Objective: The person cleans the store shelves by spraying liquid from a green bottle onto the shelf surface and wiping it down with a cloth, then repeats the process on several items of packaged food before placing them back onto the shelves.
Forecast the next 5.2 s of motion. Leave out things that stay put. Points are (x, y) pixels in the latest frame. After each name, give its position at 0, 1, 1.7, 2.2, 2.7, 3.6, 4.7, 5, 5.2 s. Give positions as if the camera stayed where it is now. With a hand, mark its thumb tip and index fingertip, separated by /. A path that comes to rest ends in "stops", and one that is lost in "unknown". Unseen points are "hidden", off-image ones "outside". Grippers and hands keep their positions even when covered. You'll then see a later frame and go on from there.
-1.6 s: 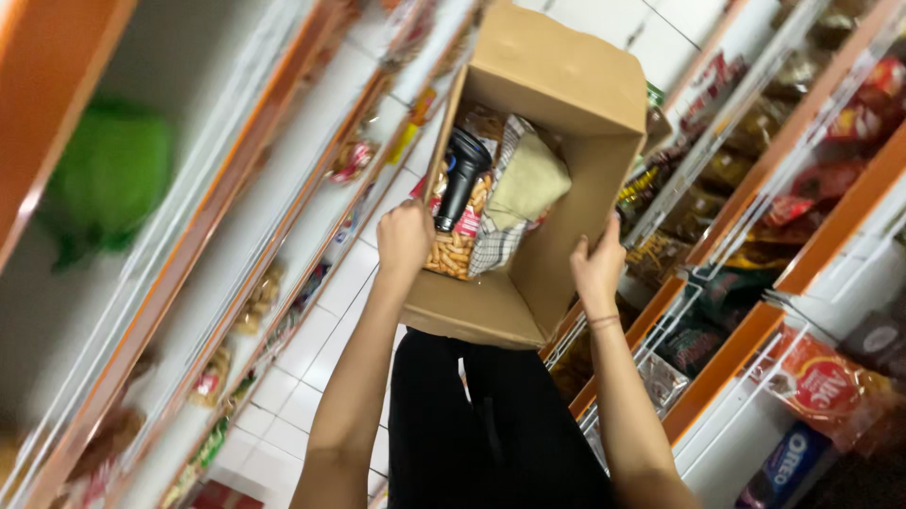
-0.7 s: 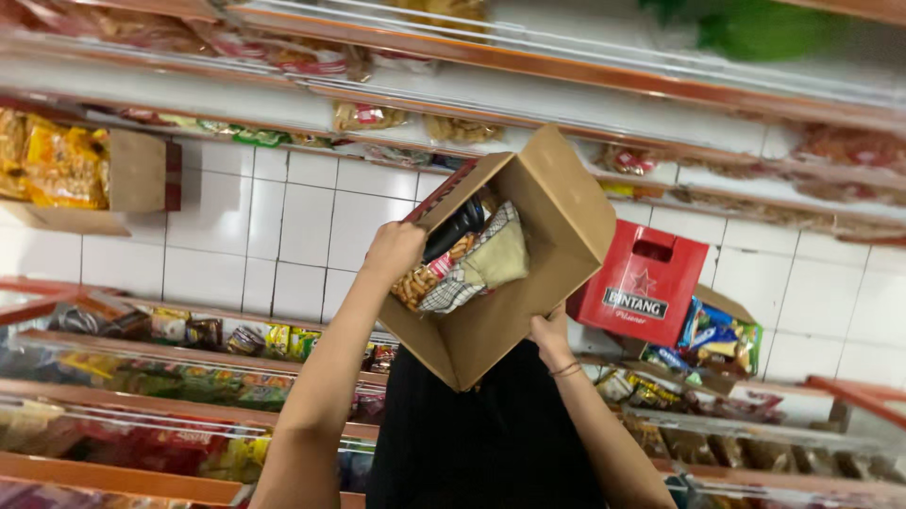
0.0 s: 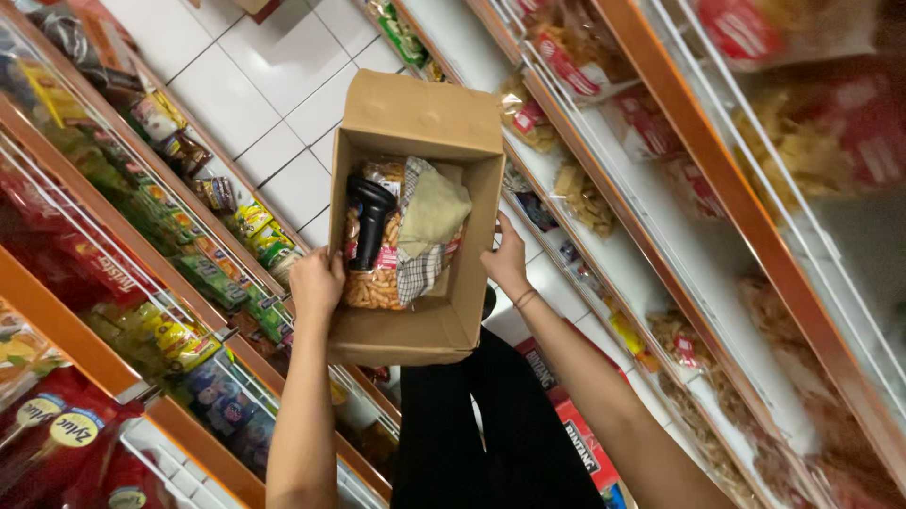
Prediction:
open cardboard box with scanner and cloths: (415, 226) (406, 210) (393, 248) stops
red Bintang plastic crate: (578, 431) (578, 431) (578, 431) (578, 431) (578, 431) (540, 469) (511, 457) (511, 460) (521, 447)
pale green cloth: (433, 209) (420, 188) (380, 272) stops
left hand: (337, 253)/(330, 259) (353, 241)/(353, 243) (409, 230)/(403, 207) (585, 365)/(598, 341) outside (611, 493)/(632, 502) (557, 433)/(579, 450) (545, 431)/(568, 445) (553, 430)/(566, 438)
right hand: (477, 241)/(491, 210) (439, 177)/(434, 151) (454, 209)/(448, 185) (625, 378)/(647, 360) outside outside outside outside outside

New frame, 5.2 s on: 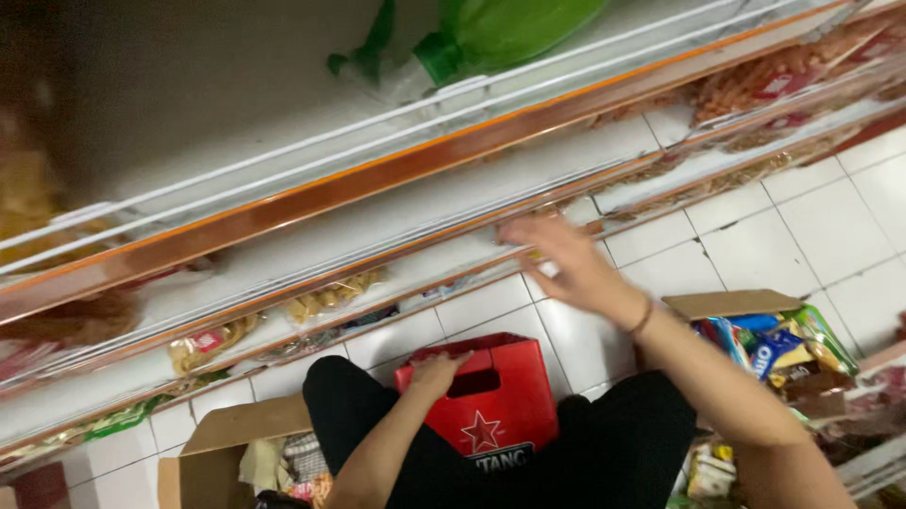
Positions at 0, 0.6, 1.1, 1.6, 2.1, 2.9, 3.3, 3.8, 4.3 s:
green spray bottle: (495, 28) (495, 28) outside outside outside (543, 226) (367, 406) (165, 410) (278, 374)
left hand: (450, 368)/(471, 352) (380, 72)/(340, 39) (429, 2)/outside outside (407, 20)/outside (413, 327)/(396, 246) outside/(219, 411) outside (90, 432)/(93, 409)
right hand: (523, 264)/(510, 239) outside outside outside outside (613, 294)/(583, 155) (411, 464)/(366, 375) (372, 407)/(347, 376) (276, 469)/(229, 363)

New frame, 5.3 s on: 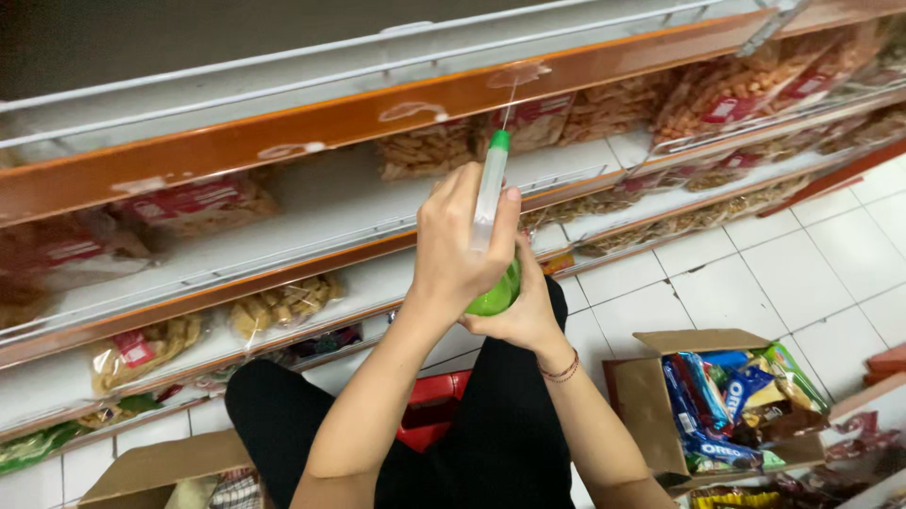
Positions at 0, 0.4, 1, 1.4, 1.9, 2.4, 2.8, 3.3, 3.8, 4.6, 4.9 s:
green spray bottle: (494, 280) (592, 273) (514, 345) (434, 358) (344, 392) (236, 440) (161, 458) (59, 488) (189, 453) (216, 460) (228, 468)
pale green cloth: (191, 495) (191, 495) (191, 495) (191, 495) (191, 495) (191, 495) (191, 495) (191, 495) (191, 495) (145, 470) (134, 493)
left hand: (513, 191)/(496, 195) (676, 180)/(647, 179) (546, 272)/(531, 269) (421, 304)/(412, 306) (275, 374)/(269, 369) (84, 466)/(88, 456) outside outside (155, 479)/(124, 485) (136, 497)/(144, 503) outside
right hand: (457, 315)/(487, 230) (568, 296)/(619, 218) (507, 365)/(521, 312) (433, 398)/(422, 328) (345, 445)/(314, 381) outside/(174, 446) outside/(75, 480) outside (150, 477)/(107, 490) (163, 485)/(143, 485) (137, 483)/(143, 464)

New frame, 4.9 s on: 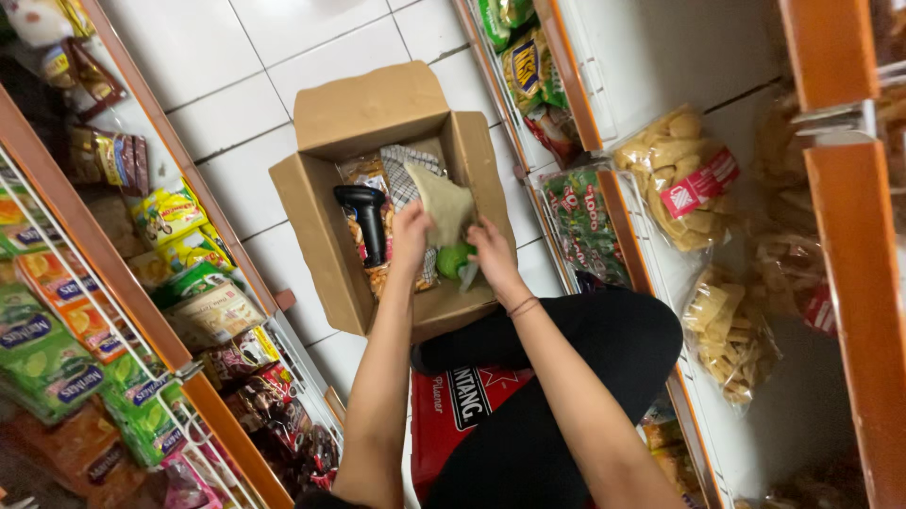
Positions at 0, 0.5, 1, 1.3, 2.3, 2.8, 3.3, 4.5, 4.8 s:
pale green cloth: (442, 205) (519, 307) (701, 485) outside outside outside outside outside outside
left hand: (430, 217)/(438, 210) (516, 413)/(544, 380) outside/(779, 472) outside outside outside outside outside outside
right hand: (472, 229)/(478, 215) (569, 305)/(563, 302) outside outside outside outside outside outside outside

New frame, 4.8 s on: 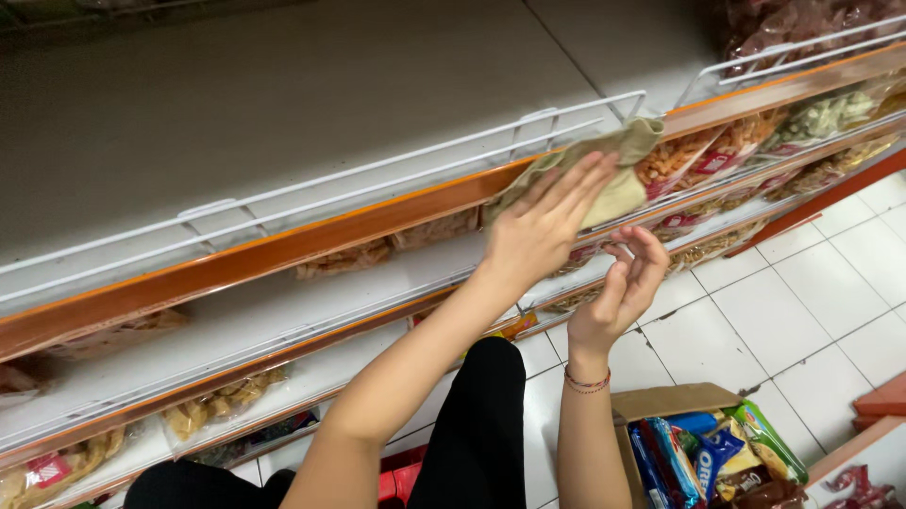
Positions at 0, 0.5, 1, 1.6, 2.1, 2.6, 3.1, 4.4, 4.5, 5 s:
pale green cloth: (583, 177) (462, 177) (525, 193) (564, 184) (349, 252) (361, 254) (140, 322) outside outside outside
left hand: (563, 211)/(603, 159) (487, 202)/(530, 164) (526, 217)/(580, 177) (561, 212)/(604, 168) (388, 274)/(401, 232) (371, 277)/(383, 238) (211, 329)/(165, 291) outside outside outside
right hand: (620, 261)/(635, 230) (626, 262)/(642, 232) (630, 264)/(642, 236) (625, 263)/(632, 237) (590, 265)/(595, 238) (467, 283)/(470, 251) (342, 309)/(336, 280) outside outside outside

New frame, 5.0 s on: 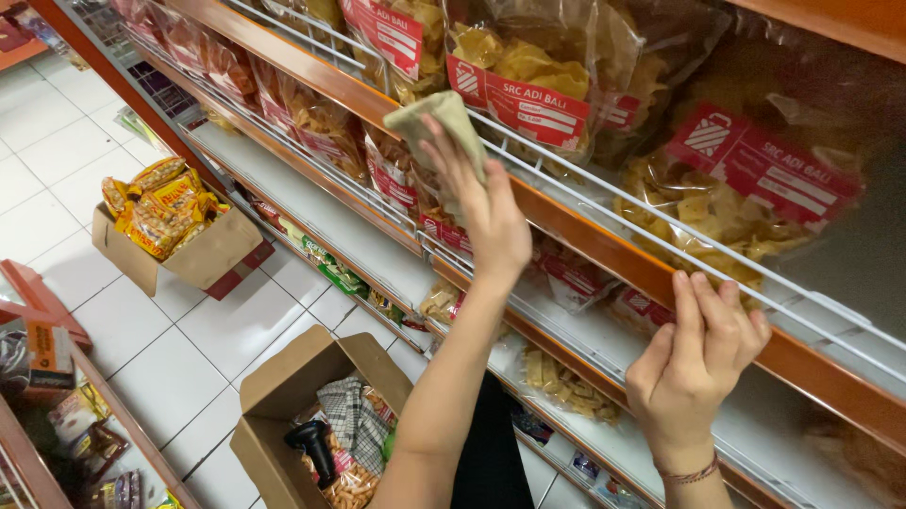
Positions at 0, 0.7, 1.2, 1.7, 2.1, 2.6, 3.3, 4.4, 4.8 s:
pale green cloth: (439, 141) (617, 241) (749, 315) (725, 271) (808, 389) (844, 444) (797, 340) (819, 408) outside
left hand: (503, 167)/(450, 126) (634, 263)/(652, 215) (790, 377)/(834, 340) (773, 327)/(772, 268) (810, 416)/(867, 417) (854, 490)/outside (846, 413)/(847, 351) (846, 460)/(885, 431) outside
right hand: (672, 324)/(682, 277) (663, 320)/(676, 275) (801, 462)/(848, 437) outside outside outside outside outside outside

